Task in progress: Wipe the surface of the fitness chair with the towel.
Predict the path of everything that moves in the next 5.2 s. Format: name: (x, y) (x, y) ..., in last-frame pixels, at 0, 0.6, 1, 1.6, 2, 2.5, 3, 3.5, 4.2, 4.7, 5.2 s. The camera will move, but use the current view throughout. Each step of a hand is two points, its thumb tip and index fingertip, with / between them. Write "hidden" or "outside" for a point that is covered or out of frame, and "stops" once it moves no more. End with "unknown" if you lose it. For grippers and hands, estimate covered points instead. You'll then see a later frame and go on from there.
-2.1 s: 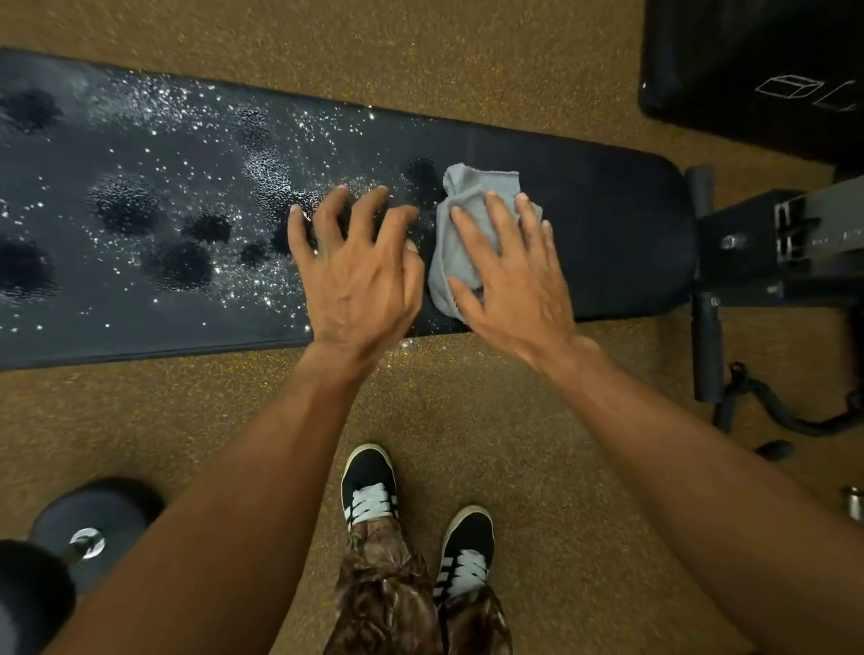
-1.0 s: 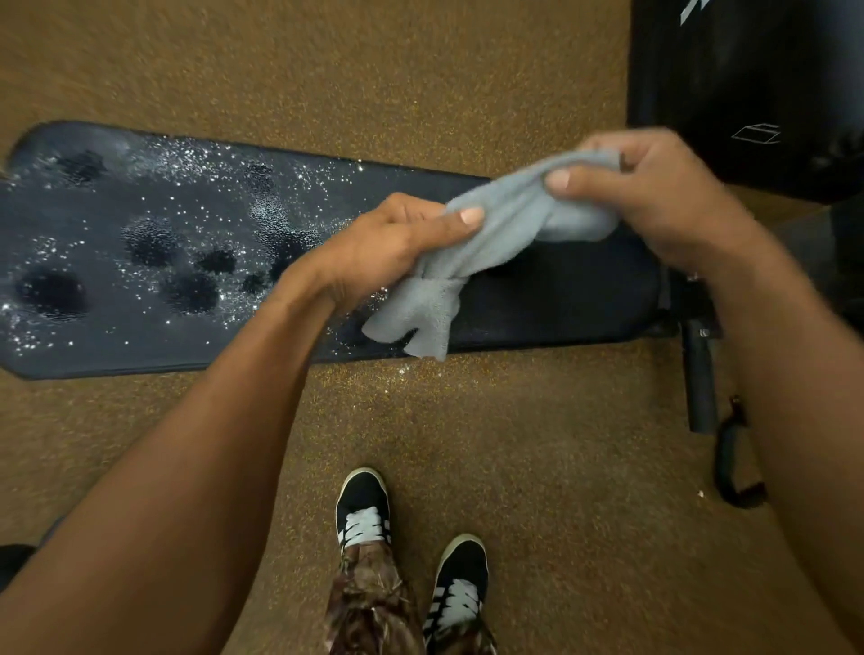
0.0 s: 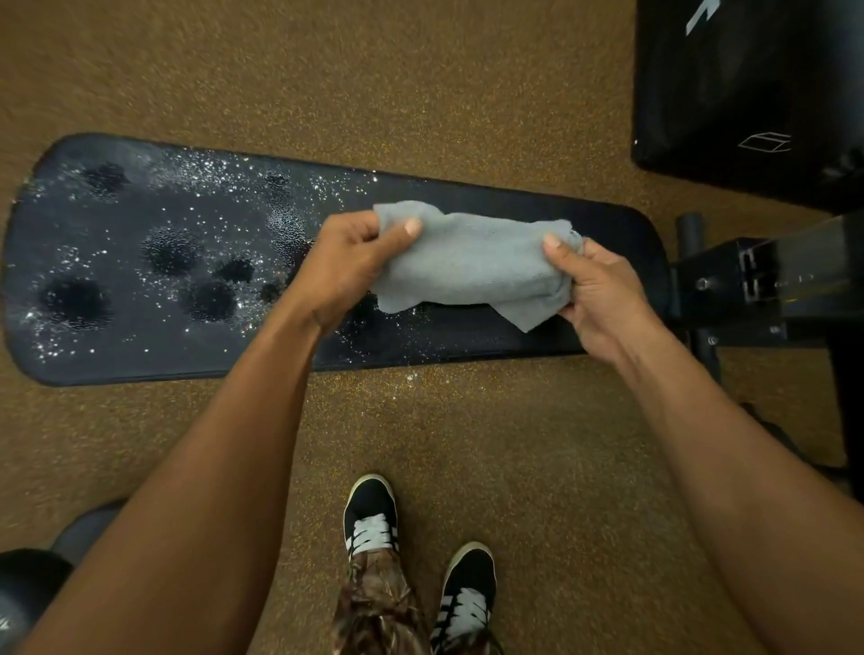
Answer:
gray towel: (475, 261) (495, 275) (467, 263) (492, 224) (566, 259) (490, 311) (501, 276) (469, 251) (430, 203) (438, 222) (465, 263)
left hand: (419, 221)/(414, 251) (397, 277)/(400, 257) (384, 221)/(392, 222) (508, 213)/(522, 217) (408, 253)/(426, 234) (360, 288)/(357, 268) (387, 312)/(397, 275) (389, 314)/(393, 272) (390, 314)/(392, 274) (391, 316)/(393, 274) (386, 317)/(382, 267)
right hand: (540, 243)/(536, 239) (576, 293)/(571, 241) (557, 238)/(543, 230) (486, 224)/(499, 230) (554, 240)/(565, 238) (439, 368)/(456, 286) (478, 277)/(492, 249) (451, 278)/(443, 224) (400, 214)/(399, 171) (421, 248)/(403, 204) (459, 295)/(432, 249)

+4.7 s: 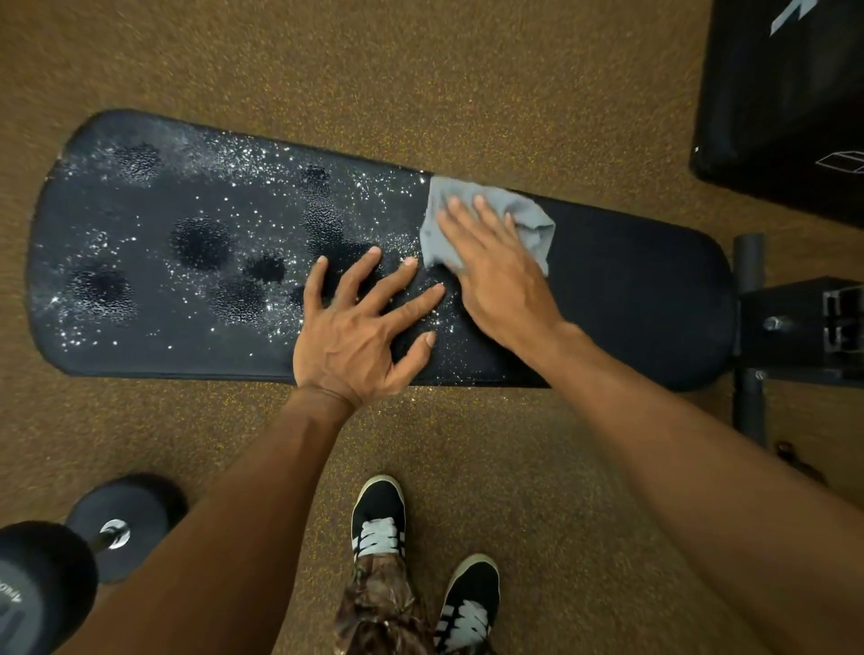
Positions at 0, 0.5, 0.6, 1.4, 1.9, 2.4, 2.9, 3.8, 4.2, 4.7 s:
gray towel: (487, 232) (513, 281) (523, 272) (509, 342) (499, 335) (485, 356) (470, 365) (453, 381) (472, 346) (451, 328)
left hand: (428, 332)/(433, 285) (422, 333)/(422, 277) (423, 335)/(424, 279) (410, 336)/(413, 270) (406, 328)/(416, 274) (397, 325)/(402, 296) (394, 332)/(402, 296) (390, 328)/(402, 294) (388, 326)/(400, 294) (379, 314)/(387, 287)
right hand: (466, 259)/(451, 210) (502, 314)/(478, 262) (508, 299)/(495, 247) (501, 378)/(487, 320) (481, 364)/(490, 307) (463, 386)/(469, 326) (439, 397)/(445, 337) (433, 419)/(432, 356) (430, 360)/(455, 310) (418, 345)/(439, 294)

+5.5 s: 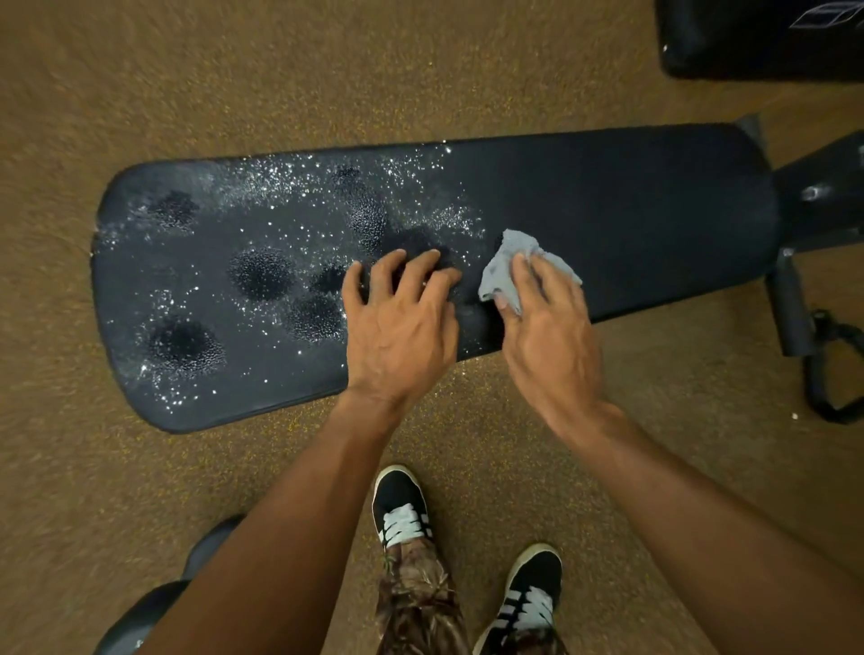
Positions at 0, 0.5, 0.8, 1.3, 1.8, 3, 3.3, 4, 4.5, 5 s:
gray towel: (527, 275) (494, 158) (497, 197) (481, 161) (466, 161) (480, 196) (469, 210) (512, 253) (516, 247) (496, 281)
left hand: (444, 305)/(444, 274) (452, 302)/(442, 269) (451, 302)/(438, 264) (455, 306)/(438, 265) (455, 309)/(435, 270) (456, 311)/(435, 275) (457, 311)/(429, 280) (454, 316)/(429, 289) (443, 318)/(425, 289) (422, 314)/(416, 282)
right hand: (499, 297)/(520, 255) (466, 132)/(477, 139) (495, 234)/(479, 187) (483, 192)/(466, 150) (468, 190)/(447, 153) (484, 228)/(458, 200) (451, 247)/(434, 212) (523, 284)/(494, 250) (530, 267)/(505, 228) (513, 305)/(480, 267)

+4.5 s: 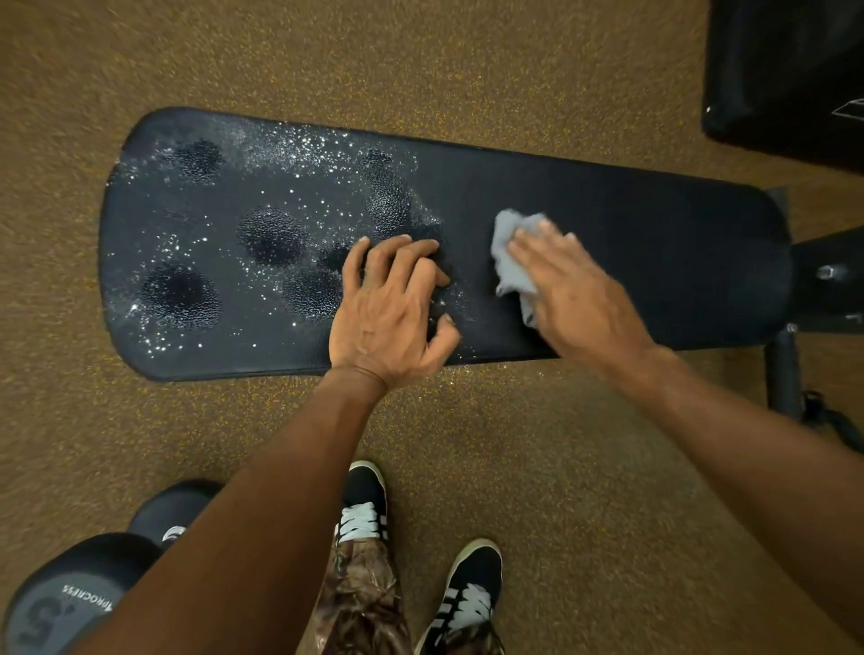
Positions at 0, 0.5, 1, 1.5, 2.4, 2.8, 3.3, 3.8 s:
gray towel: (529, 262) (503, 291) (498, 287) (501, 300) (490, 355) (505, 365) (470, 378) (454, 321)
left hand: (443, 317)/(431, 285) (423, 308)/(423, 276) (399, 300)/(407, 268) (378, 289)/(401, 258) (377, 294)/(396, 268) (376, 295)/(397, 266) (369, 300)/(406, 261) (436, 294)/(435, 227)
right hand: (539, 285)/(522, 241) (515, 318)/(490, 274) (497, 310)/(487, 266) (498, 331)/(491, 278) (496, 394)/(471, 336) (515, 404)/(488, 346) (468, 350)/(452, 333) (464, 256)/(450, 261)

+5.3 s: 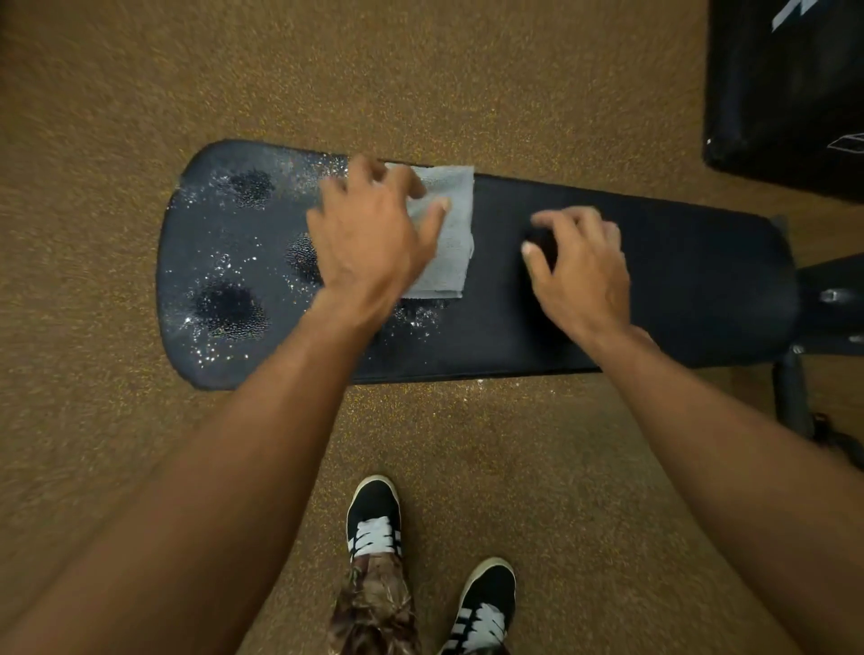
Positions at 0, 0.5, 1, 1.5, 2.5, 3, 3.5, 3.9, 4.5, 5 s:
gray towel: (419, 231) (426, 213) (425, 207) (432, 246) (436, 246) (437, 205) (424, 227) (424, 252) (410, 231) (379, 222)
left hand: (443, 200)/(412, 189) (450, 219)/(446, 193) (425, 203)/(448, 159) (431, 254)/(449, 222) (439, 248)/(451, 225) (444, 205)/(459, 184) (444, 239)/(460, 218) (434, 218)/(404, 183) (416, 203)/(403, 173) (410, 209)/(406, 188)
right hand: (526, 244)/(537, 221) (530, 267)/(561, 236) stops

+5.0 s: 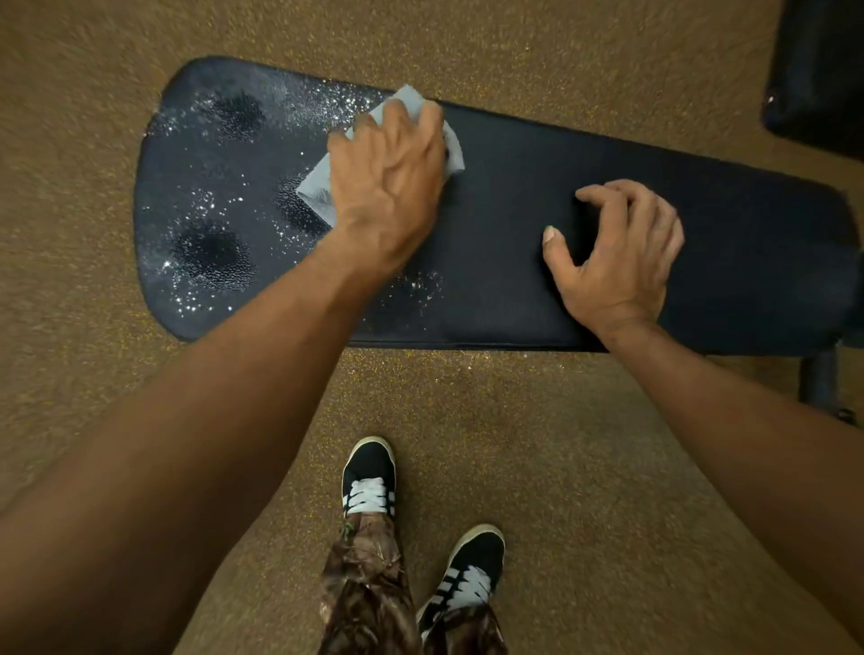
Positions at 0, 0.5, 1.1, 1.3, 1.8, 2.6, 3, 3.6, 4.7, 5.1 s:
gray towel: (382, 165) (397, 191) (371, 218) (398, 271) (395, 277) (378, 288) (346, 305) (355, 322) (371, 361) (338, 352)
left hand: (418, 152)/(416, 125) (404, 238)/(444, 186) (368, 242)/(395, 185) (395, 297)/(435, 240) (398, 311)/(435, 246) (396, 300)/(413, 230) (359, 318)/(367, 247) (368, 336)/(390, 266) (380, 384)/(415, 316) (333, 380)/(362, 309)
right hand: (556, 227)/(591, 196) (555, 227)/(592, 194) (555, 227)/(592, 194) (554, 228)/(591, 195) (553, 228)/(591, 194) (453, 329)/(468, 200) (432, 352)/(451, 215) (435, 367)/(450, 218) (445, 376)/(448, 220) (444, 381)/(447, 221)

